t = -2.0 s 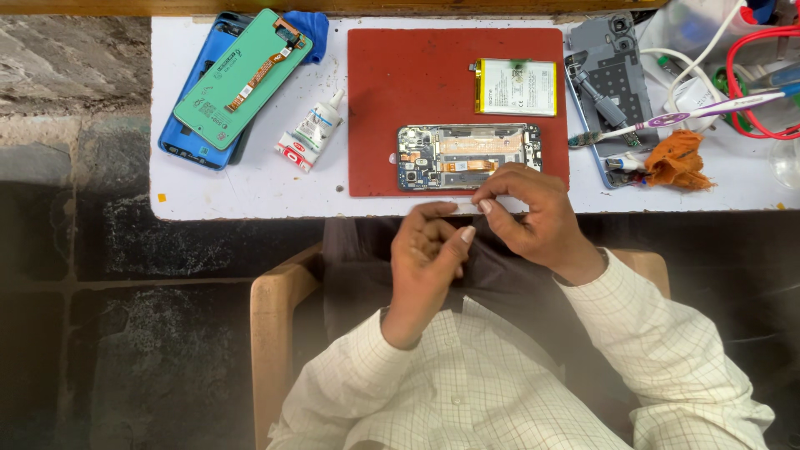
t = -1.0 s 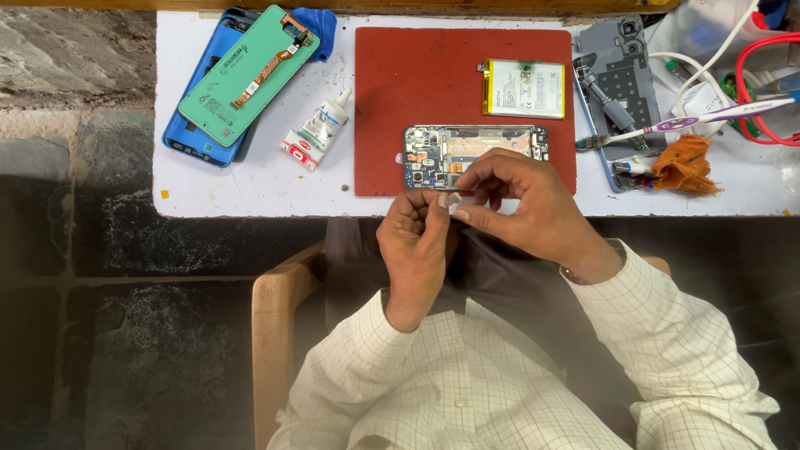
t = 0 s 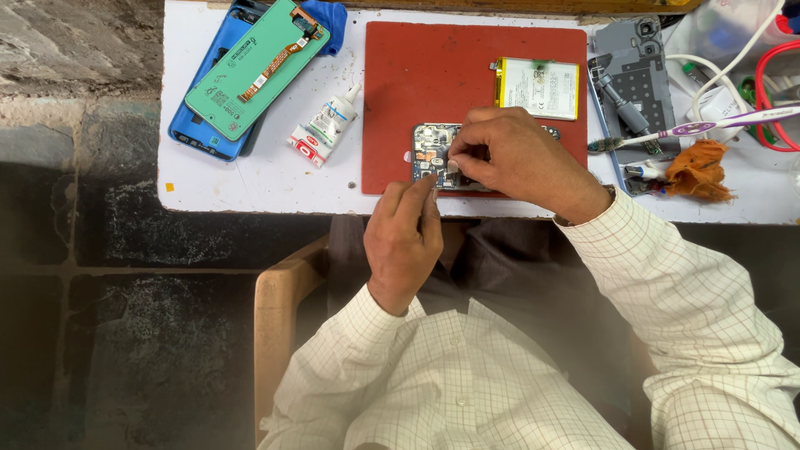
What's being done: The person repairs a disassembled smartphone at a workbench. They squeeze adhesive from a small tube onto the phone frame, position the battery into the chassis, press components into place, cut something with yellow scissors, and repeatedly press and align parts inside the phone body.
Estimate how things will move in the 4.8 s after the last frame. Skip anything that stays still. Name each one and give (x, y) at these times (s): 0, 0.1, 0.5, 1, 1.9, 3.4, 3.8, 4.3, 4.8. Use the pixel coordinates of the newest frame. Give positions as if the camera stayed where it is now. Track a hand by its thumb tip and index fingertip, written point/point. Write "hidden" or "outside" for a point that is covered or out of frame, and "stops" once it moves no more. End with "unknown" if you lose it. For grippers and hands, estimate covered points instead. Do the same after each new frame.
left hand: (432, 195)/(432, 176) (433, 196)/(438, 172) (434, 201)/(449, 169) (424, 201)/(434, 166) (432, 207)/(445, 165) stops

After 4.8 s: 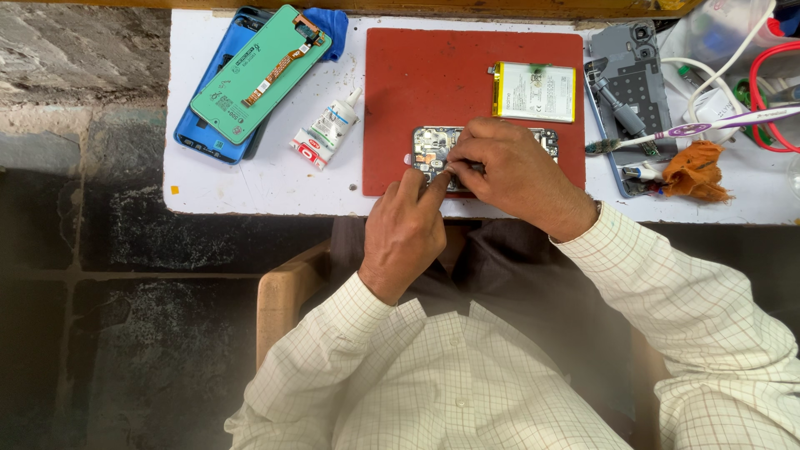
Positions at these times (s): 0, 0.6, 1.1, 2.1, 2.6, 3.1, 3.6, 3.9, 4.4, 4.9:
left hand: (429, 200)/(444, 169) (428, 200)/(443, 170) (424, 200)/(444, 172) (436, 154)/(427, 148) (424, 155)/(415, 149) (420, 153)/(412, 150) (503, 237)/(503, 177) (516, 256)/(529, 242) (519, 255)/(525, 263) (517, 260)/(521, 232)
right hand: (452, 168)/(456, 160) (452, 162)/(453, 147) (451, 165)/(462, 159) (698, 108)/(718, 98) outside unknown

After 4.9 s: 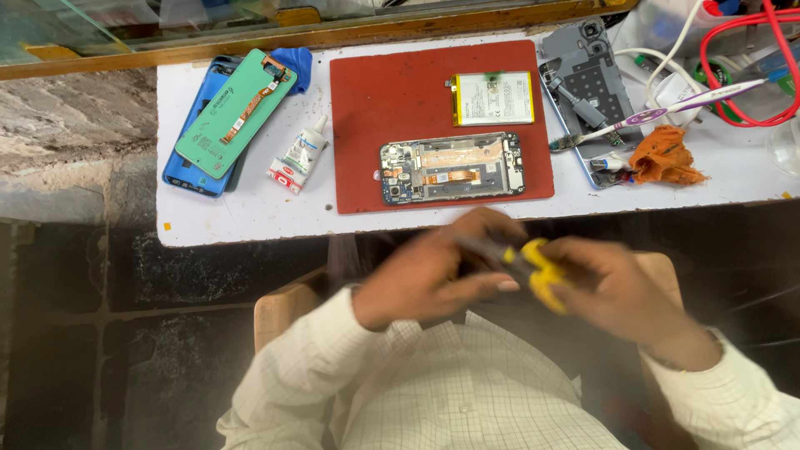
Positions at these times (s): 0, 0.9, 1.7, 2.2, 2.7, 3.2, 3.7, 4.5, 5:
yellow-handled scissors: (520, 262) (505, 191) (503, 183) (498, 180) (500, 178) (523, 193) (535, 260) (783, 189) (773, 184)
left hand: (493, 262)/(496, 234) (411, 172)/(405, 165) (411, 172)/(407, 164) (411, 171)/(406, 164) (410, 170)/(403, 163) (424, 183)/(417, 166) (314, 241)/(306, 255) (343, 240)/(318, 214) (440, 219)/(415, 174)
right hand: (554, 286)/(544, 249) (539, 217)/(537, 177) (537, 205)/(534, 168) (527, 199)/(528, 167) (529, 196)/(529, 167) (557, 216)/(564, 183) (578, 278)/(587, 246) (770, 200)/(768, 208) (760, 201)/(761, 218)

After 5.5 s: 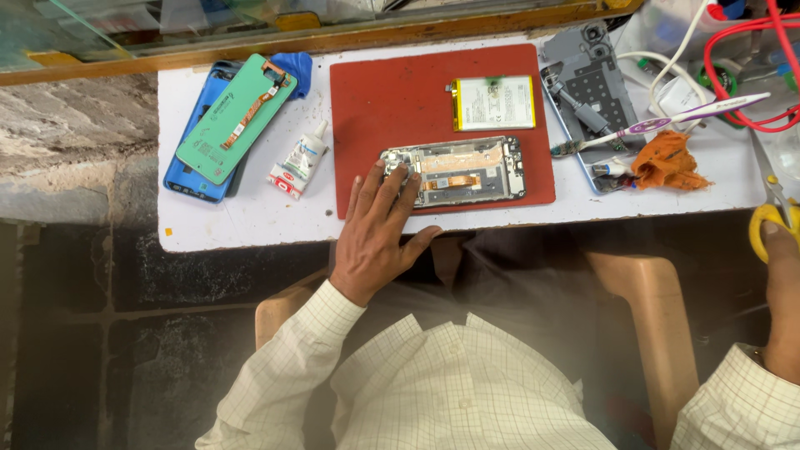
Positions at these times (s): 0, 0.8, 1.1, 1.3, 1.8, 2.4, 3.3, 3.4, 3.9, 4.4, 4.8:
yellow-handled scissors: (778, 196) outside (763, 200) (781, 248) (636, 85) (579, 97) stops
purple and white toothbrush: (655, 124) (655, 124) (645, 100) (649, 92) stops
right hand: (774, 229)/(768, 231) (765, 263)/(776, 257) (758, 264)/(777, 257) (749, 269)/(778, 261) (653, 119)/(679, 107) (492, 209)/(470, 184) (477, 208)/(440, 184) (475, 207)/(437, 185) (461, 211)/(444, 192) (463, 213)/(441, 193) (476, 217)/(439, 195)

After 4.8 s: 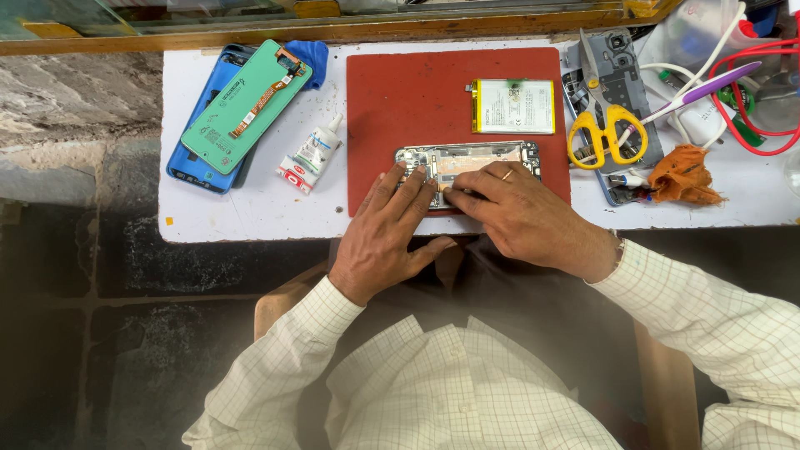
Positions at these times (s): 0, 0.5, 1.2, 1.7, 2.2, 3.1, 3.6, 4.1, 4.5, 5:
left hand: (449, 242)/(431, 181) (445, 245)/(431, 183) (428, 238)/(431, 184) (425, 238)/(431, 182) (425, 238)/(431, 182) (420, 240)/(431, 180) (423, 239)/(432, 178) (412, 240)/(431, 179) stops
right hand: (484, 221)/(449, 196) (488, 212)/(463, 188) (497, 220)/(475, 190) (468, 201)/(458, 184) (456, 188)/(449, 169) (446, 178)/(439, 166) (445, 180)/(440, 158) (447, 185)/(447, 162) (506, 191)/(494, 179) (507, 210)/(474, 187)

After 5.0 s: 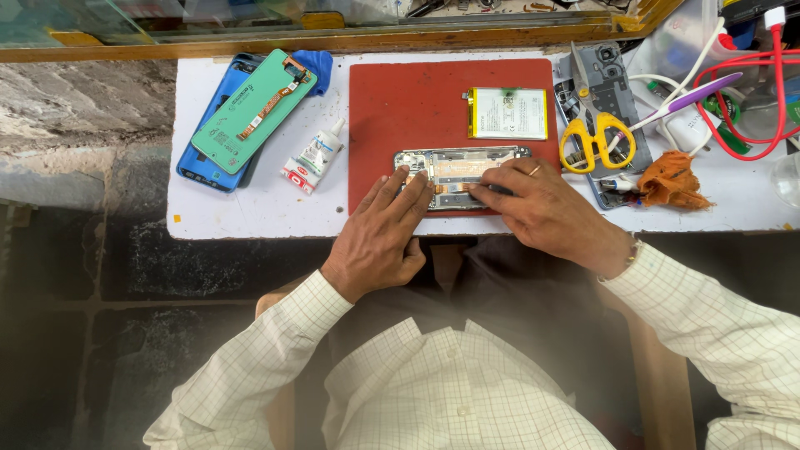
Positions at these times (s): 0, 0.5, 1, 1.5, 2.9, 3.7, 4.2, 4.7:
left hand: (406, 244)/(426, 184) (407, 243)/(427, 185) (410, 244)/(428, 186) (405, 245)/(427, 184) (400, 236)/(426, 183) (415, 202)/(420, 178) (428, 196)/(424, 187) (427, 193)/(422, 191)
right hand: (503, 214)/(471, 191) (480, 210)/(451, 192) (471, 209)/(445, 194) (467, 210)/(447, 197) (467, 207)/(445, 194) (449, 192)/(445, 175) (444, 196)/(445, 184) (444, 196)/(445, 183)

